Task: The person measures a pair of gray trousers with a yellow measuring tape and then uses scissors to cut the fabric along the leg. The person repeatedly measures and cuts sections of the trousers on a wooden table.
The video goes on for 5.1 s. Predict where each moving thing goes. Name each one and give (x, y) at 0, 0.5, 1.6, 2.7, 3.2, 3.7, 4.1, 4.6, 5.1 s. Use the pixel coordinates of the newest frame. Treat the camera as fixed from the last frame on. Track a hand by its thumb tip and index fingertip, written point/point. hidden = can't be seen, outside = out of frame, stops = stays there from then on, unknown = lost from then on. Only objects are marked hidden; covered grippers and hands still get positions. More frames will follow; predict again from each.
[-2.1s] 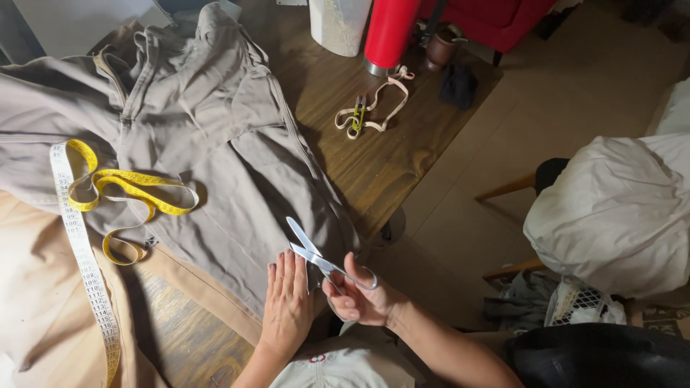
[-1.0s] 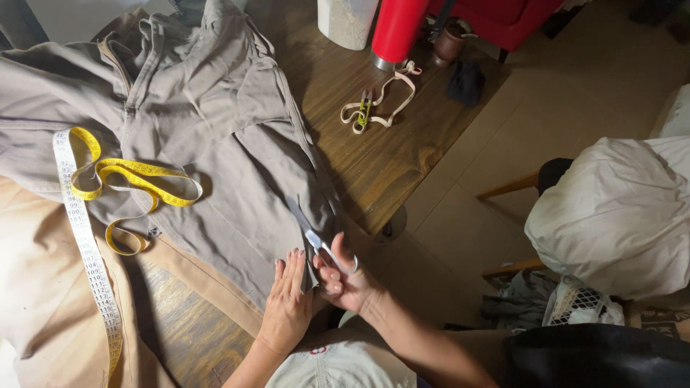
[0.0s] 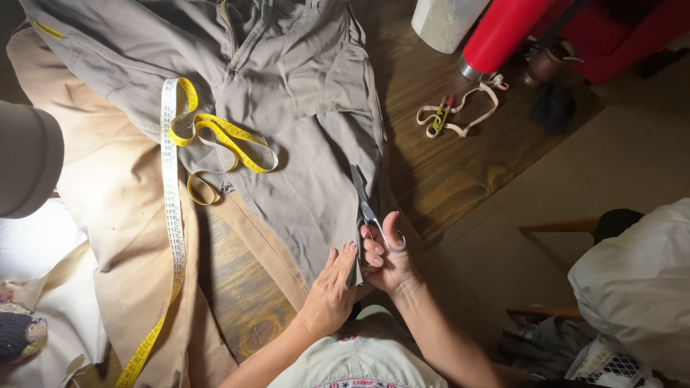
silver metal scissors: (368, 211) (368, 201) (357, 180) (357, 174) (356, 174) (353, 172) (352, 167) (349, 173) (349, 165)
gray trousers: (264, 108) (266, 108) (265, 101) (277, 96) (284, 94) (282, 97) (281, 98) (272, 100) (271, 96)
left hand: (351, 282)/(353, 251) (359, 295)/(362, 261) (348, 230)/(309, 176) (348, 197)/(321, 175) (356, 170)/(319, 169) (328, 179)/(312, 184) (333, 183)/(319, 191) (337, 189)/(330, 191) (336, 184)/(327, 195)
right hand: (393, 214)/(366, 235) (397, 197)/(365, 221) (390, 184)/(351, 201) (373, 184)/(356, 196) (364, 183)/(357, 204) (371, 171)/(349, 195) (373, 167)/(348, 188) (376, 179)/(342, 193) (377, 169)/(339, 187)

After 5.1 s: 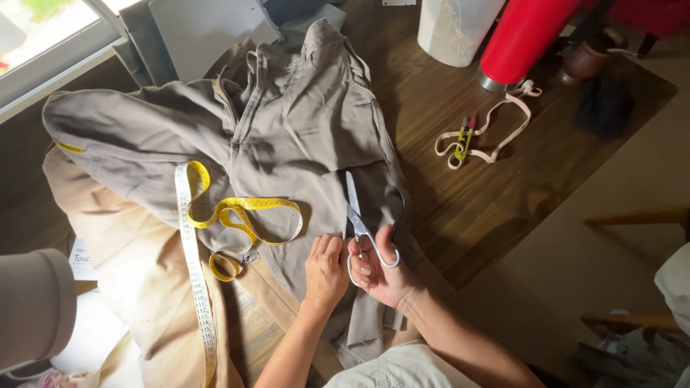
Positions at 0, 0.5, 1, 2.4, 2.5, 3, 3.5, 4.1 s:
silver metal scissors: (358, 225) (359, 227) (365, 243) (358, 219) (358, 222) (350, 220) (344, 213) (345, 219)
left hand: (349, 244)/(340, 257) (347, 243)/(341, 253) (337, 246)/(333, 255) (326, 173)/(326, 176) (330, 175)/(327, 186) (332, 189)/(322, 195) (330, 195)/(320, 198) (329, 191)/(322, 186)
right hand: (388, 227)/(351, 249) (382, 227)/(357, 256) (386, 254)/(361, 275) (380, 224)/(350, 244) (380, 226)/(350, 246) (367, 226)/(344, 246) (360, 214)/(338, 237) (350, 228)/(342, 246)

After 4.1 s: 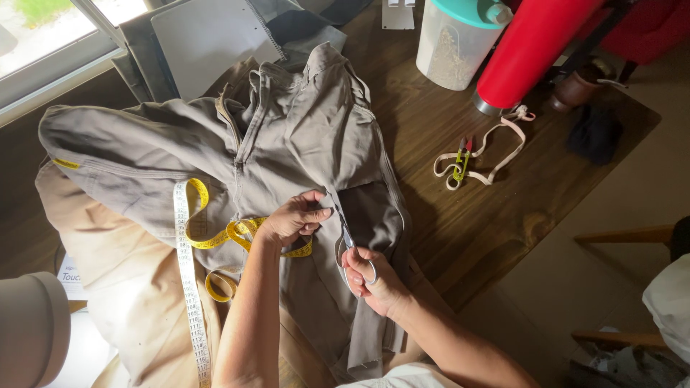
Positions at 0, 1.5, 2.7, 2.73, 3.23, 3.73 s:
silver metal scissors: (347, 237) (341, 217) (340, 217) (341, 218) (373, 222) (457, 195)
gray fabric piece: hidden hidden hidden hidden (311, 288) (205, 371)
left hand: (331, 209)/(325, 203) (327, 202)/(326, 206) (317, 202)/(318, 209) (317, 203)/(318, 209) (296, 234)/(296, 240) outside/(257, 385)
right hand: (353, 246)/(344, 263) (336, 230)/(341, 244) (338, 237)/(350, 243) (339, 237)/(350, 243) (360, 241)/(368, 236) (451, 229)/(469, 216)

